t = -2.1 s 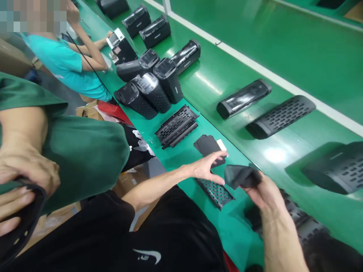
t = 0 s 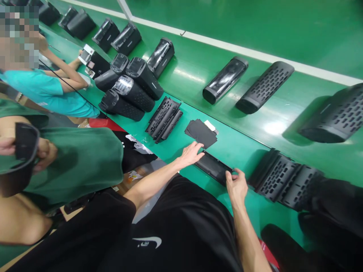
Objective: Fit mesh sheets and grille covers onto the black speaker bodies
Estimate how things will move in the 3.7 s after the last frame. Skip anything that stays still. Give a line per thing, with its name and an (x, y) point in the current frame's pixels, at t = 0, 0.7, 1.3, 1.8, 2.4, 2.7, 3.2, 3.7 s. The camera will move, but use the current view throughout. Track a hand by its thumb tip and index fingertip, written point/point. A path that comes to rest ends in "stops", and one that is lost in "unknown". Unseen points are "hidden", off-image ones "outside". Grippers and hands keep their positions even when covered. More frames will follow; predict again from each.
black mesh sheet: (214, 168) (223, 171) (226, 177) stops
black perforated grille cover: (215, 167) (223, 170) (226, 176) stops
left hand: (204, 154)/(204, 148) (208, 156)/(208, 149) (209, 159)/(210, 152) (210, 162)/(211, 153) (209, 163)/(211, 153) (209, 164)/(211, 153) (209, 166)/(211, 153) (210, 167)/(211, 154)
right hand: (227, 171)/(233, 171) (242, 177)/(249, 176) (249, 183)/(255, 182) stops

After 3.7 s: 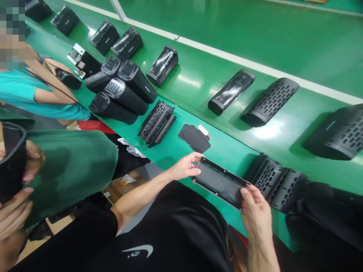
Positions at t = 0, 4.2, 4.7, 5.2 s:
black perforated grille cover: (221, 182) (207, 160) (211, 171) hidden
black speaker body: hidden (230, 173) (227, 167) (228, 166)
left hand: (203, 174)/(204, 159) (199, 161)/(222, 159) (210, 161)/(221, 149) (212, 161)/(220, 143)
right hand: (242, 187)/(246, 187) (218, 197)/(258, 166) (214, 191)/(252, 160) (222, 188)/(256, 158)

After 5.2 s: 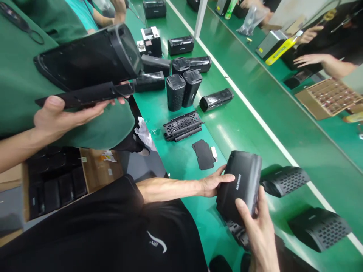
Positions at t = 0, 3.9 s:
black speaker body: (239, 187) (215, 223)
left hand: (228, 177)/(238, 168) (209, 203)/(211, 188)
right hand: (235, 200)/(261, 191) (218, 250)/(227, 235)

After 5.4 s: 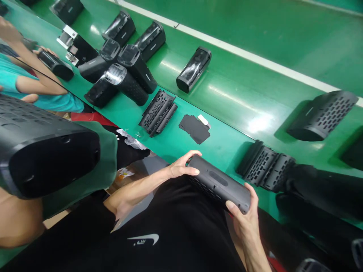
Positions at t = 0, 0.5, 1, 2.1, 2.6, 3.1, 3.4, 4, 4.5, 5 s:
black perforated grille cover: (213, 192) (210, 188) (215, 168) (216, 154) (239, 121) (269, 91) stops
black speaker body: (219, 184) (221, 186) (220, 163) (214, 154) (236, 123) (266, 93) stops
black perforated grille cover: (260, 164) (260, 164) (260, 164) (260, 164) (260, 164) (260, 164) (260, 164) (260, 164) (241, 174) (201, 163)
left hand: (199, 174)/(201, 156) (222, 194)/(229, 176) (225, 181)/(231, 151) (210, 136)/(214, 135) (242, 117)/(225, 111) (203, 137)/(203, 139) (222, 149)/(220, 153) (222, 155)/(219, 158) (208, 143)/(209, 149) (191, 153)/(193, 149)

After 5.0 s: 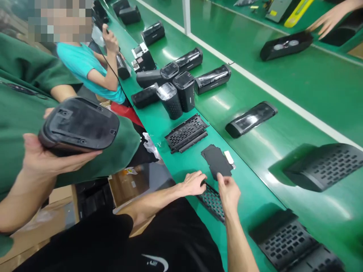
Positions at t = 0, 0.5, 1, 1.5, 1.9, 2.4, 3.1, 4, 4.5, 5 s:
black perforated grille cover: (212, 202) (212, 204) (212, 204) (212, 204) (212, 204) (212, 204) (216, 202) (226, 215) (227, 217) (230, 218)
black mesh sheet: (217, 161) (217, 159) (225, 165) (256, 189) (231, 205) (223, 207) (217, 206) (229, 218) (229, 220) (232, 221)
left hand: (205, 185)/(208, 181) (211, 152)/(208, 154) (207, 153)/(206, 156) (221, 159)/(217, 157) (238, 196)/(239, 200) (215, 190)/(210, 191) (207, 186)/(205, 184) (212, 191)/(215, 188) unknown
right hand: (221, 177)/(222, 184) (218, 166)/(217, 169) (238, 173)/(237, 179) (260, 196)/(257, 200) (248, 208)/(230, 201) (236, 214)/(232, 222) (235, 208)/(237, 211) (250, 225)/(252, 231) (252, 233)/(254, 233) (255, 235)/(256, 233)

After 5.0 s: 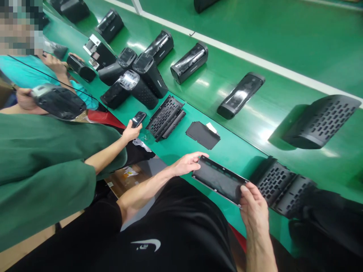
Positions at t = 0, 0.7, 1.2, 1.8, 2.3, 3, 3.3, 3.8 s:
left hand: (198, 163)/(203, 157) (201, 169)/(210, 156) (203, 171)/(212, 156) (204, 171)/(213, 153) (80, 117)/(118, 131) (121, 135)/(140, 140) (82, 123)/(117, 127) (94, 126)/(95, 123)
right hand: (241, 186)/(244, 184) (242, 186)/(246, 184) (242, 186)/(248, 185) (243, 186)/(250, 185) (242, 185)/(247, 184) (245, 182)/(245, 182) (245, 178)/(243, 177) (247, 175)/(244, 169)

